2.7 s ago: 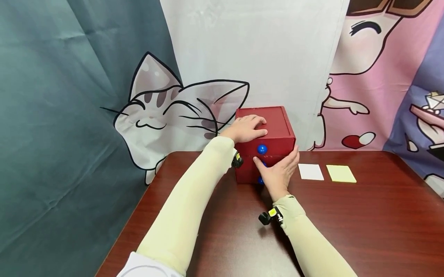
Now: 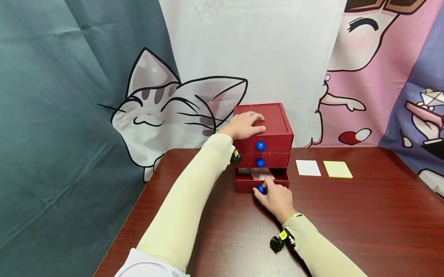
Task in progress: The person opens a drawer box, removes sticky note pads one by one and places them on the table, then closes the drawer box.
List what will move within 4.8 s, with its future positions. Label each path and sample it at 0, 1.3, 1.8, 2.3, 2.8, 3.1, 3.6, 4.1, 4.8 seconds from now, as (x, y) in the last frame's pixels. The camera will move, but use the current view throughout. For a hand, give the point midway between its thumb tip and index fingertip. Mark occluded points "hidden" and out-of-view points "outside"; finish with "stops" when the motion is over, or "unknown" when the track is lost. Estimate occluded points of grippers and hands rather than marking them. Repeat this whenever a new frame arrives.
red drawer with blue knob: (260, 185) (262, 197) stops
pale pink sticky note pad: (262, 175) (262, 175) (262, 175) (253, 183) (259, 180) (264, 178) (271, 176) (294, 169) (307, 177)
right hand: (260, 190) (262, 198) (259, 184) (257, 188) (262, 186) (265, 181) (271, 175) (298, 167) (309, 179)

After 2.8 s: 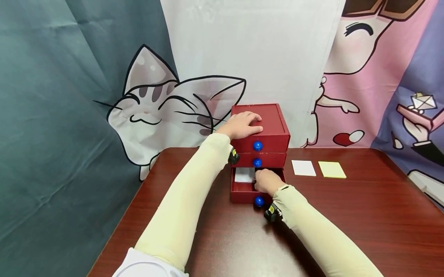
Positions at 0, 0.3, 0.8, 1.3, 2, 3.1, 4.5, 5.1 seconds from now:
pale pink sticky note pad: (258, 179) (262, 177) (269, 175) (291, 169) (303, 177) (305, 189) hidden (312, 189)
right hand: (259, 185) (262, 181) (268, 174) (295, 167) (304, 179) (300, 192) (252, 183) (239, 179)

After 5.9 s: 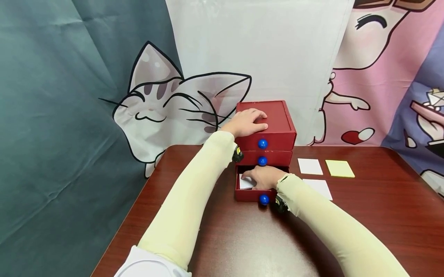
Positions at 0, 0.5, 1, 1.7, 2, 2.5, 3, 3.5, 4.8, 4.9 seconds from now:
pale lavender sticky note pad: (248, 182) (246, 178) (253, 178) (314, 177) (339, 180) (348, 190) (348, 193) (346, 192) (351, 193) (351, 193)
right hand: (246, 185) (248, 182) (254, 182) (315, 178) (340, 182) (351, 192) (345, 195) (344, 194) (288, 177) (286, 177)

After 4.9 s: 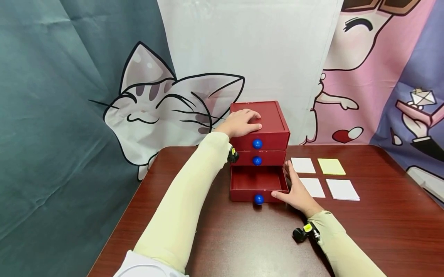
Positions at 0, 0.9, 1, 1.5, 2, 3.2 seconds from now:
red drawer with blue knob: (259, 195) (257, 189) (257, 187) (256, 181) (256, 176) (256, 172)
right hand: (280, 177) (275, 170) (275, 169) (272, 166) (272, 163) (272, 160)

